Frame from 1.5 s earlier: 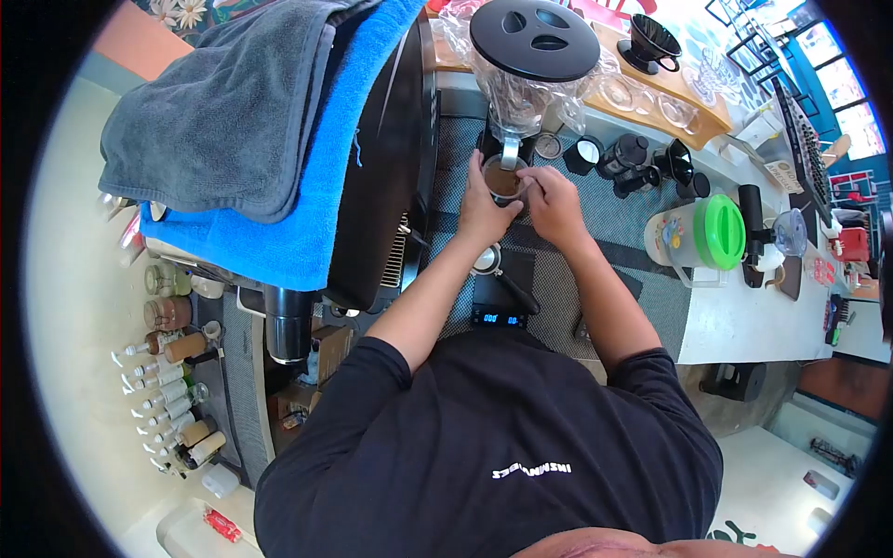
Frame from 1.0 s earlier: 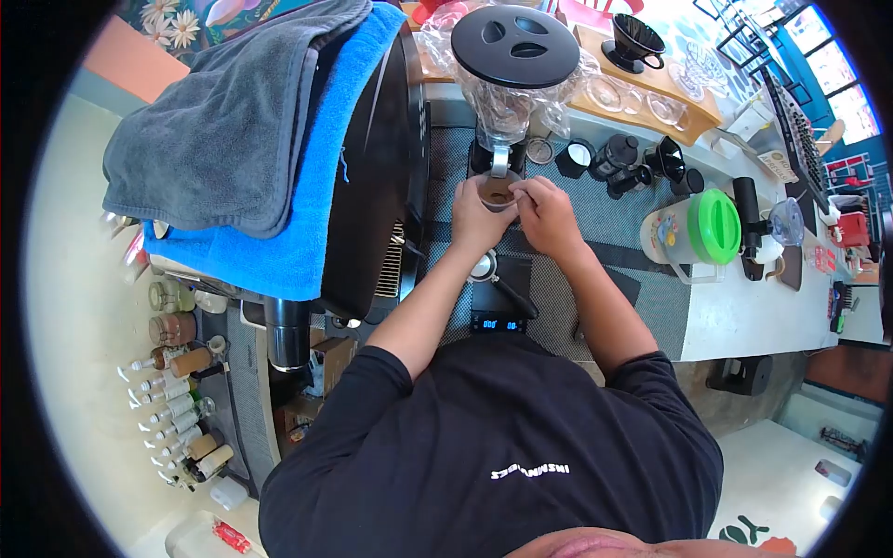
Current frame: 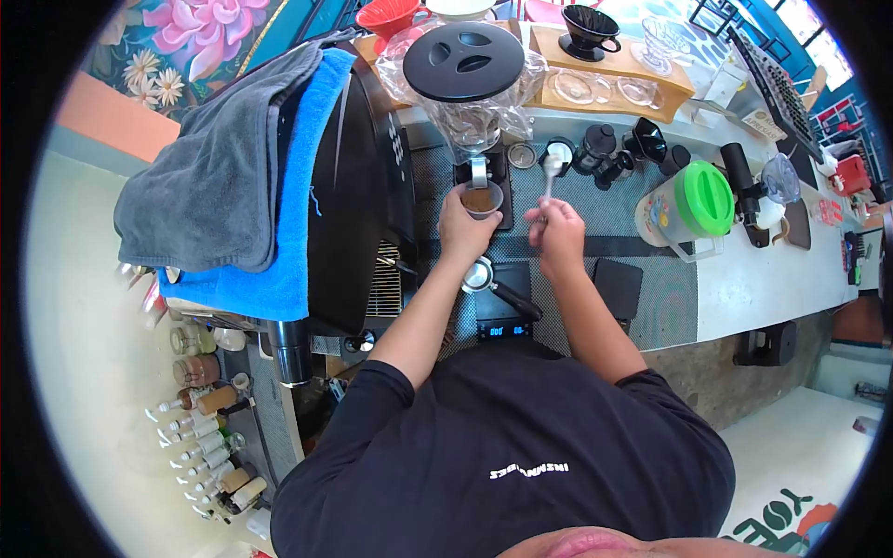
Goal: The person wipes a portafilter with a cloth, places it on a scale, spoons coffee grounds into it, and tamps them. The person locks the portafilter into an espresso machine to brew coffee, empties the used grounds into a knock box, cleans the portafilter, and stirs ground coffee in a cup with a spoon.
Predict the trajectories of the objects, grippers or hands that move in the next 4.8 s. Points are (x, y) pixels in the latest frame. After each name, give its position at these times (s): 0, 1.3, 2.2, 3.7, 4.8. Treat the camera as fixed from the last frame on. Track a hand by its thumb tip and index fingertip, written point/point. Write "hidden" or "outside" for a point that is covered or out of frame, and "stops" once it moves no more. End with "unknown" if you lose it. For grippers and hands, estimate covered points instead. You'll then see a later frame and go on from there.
clear plastic cup of coffee grounds: (481, 201) (527, 287) (479, 322) (475, 331) (472, 332)
metal spoon: (548, 181) (555, 283) (490, 318) (481, 345) (487, 332)
left hand: (497, 214)/(464, 187) (537, 313)/(524, 259) (502, 353)/(478, 285) (494, 351)/(464, 301) (500, 342)/(453, 305)
right hand: (545, 201)/(538, 200) (567, 293)/(565, 288) (509, 322)/(503, 315) (502, 355)/(492, 349) (495, 334)/(487, 329)

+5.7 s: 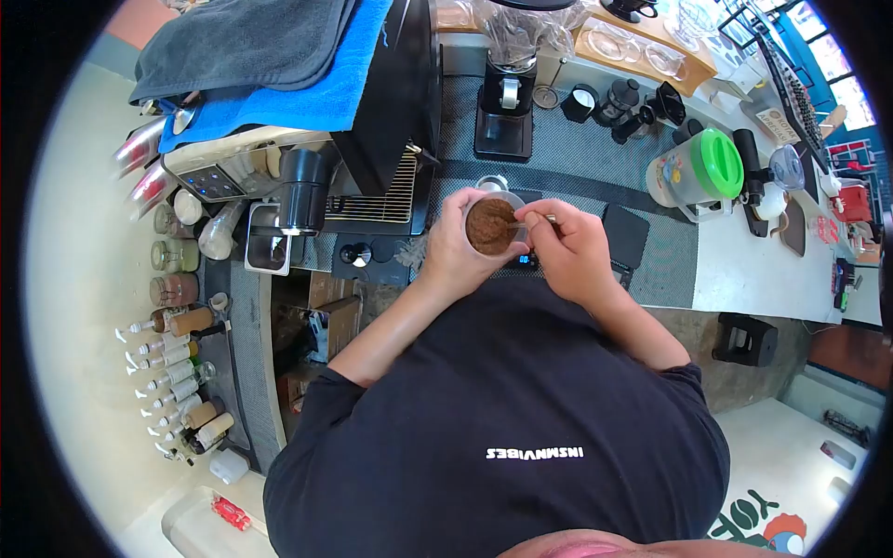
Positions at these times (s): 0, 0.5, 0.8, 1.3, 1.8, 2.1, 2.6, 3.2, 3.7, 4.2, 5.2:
metal spoon: (516, 222) (515, 220) (513, 220) (509, 229) (516, 216) (514, 211) (511, 226) (510, 216) (504, 211) (502, 218) (501, 210)
left hand: (522, 249)/(480, 193) (515, 242)/(486, 184) (515, 242)/(490, 187) (508, 248)/(493, 189) (514, 255)/(506, 191) (508, 248)/(489, 186) (508, 242)/(482, 182) (509, 237)/(480, 186) (508, 232)/(473, 181) (508, 228)/(474, 186) (496, 228)/(461, 187)

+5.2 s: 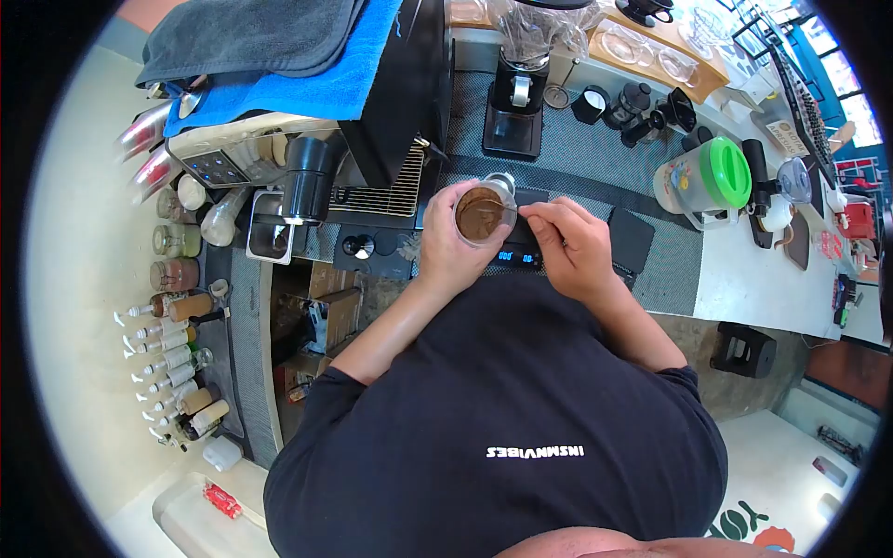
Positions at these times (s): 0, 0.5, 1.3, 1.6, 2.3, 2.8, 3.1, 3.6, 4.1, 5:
metal spoon: (508, 208) (506, 221) (502, 207) (507, 214) (510, 204) (520, 180) (518, 183) (503, 212) (518, 188) (524, 189)
left hand: (501, 226)/(468, 183) (506, 228)/(470, 185) (505, 227)/(467, 181) (505, 223)/(473, 179) (504, 229)/(467, 184) (488, 243)/(459, 206) (489, 240)/(460, 201) (498, 231)/(468, 187) (491, 230)/(462, 191) (491, 236)/(461, 197)
right hand: (534, 220)/(527, 213) (531, 220)/(523, 215) (528, 214)/(521, 209) (529, 213)/(520, 207) (530, 197)/(519, 199) (536, 180)/(530, 177) (531, 192)/(527, 184) (518, 209)/(511, 208) (534, 181)/(526, 182) (538, 185)/(531, 180)

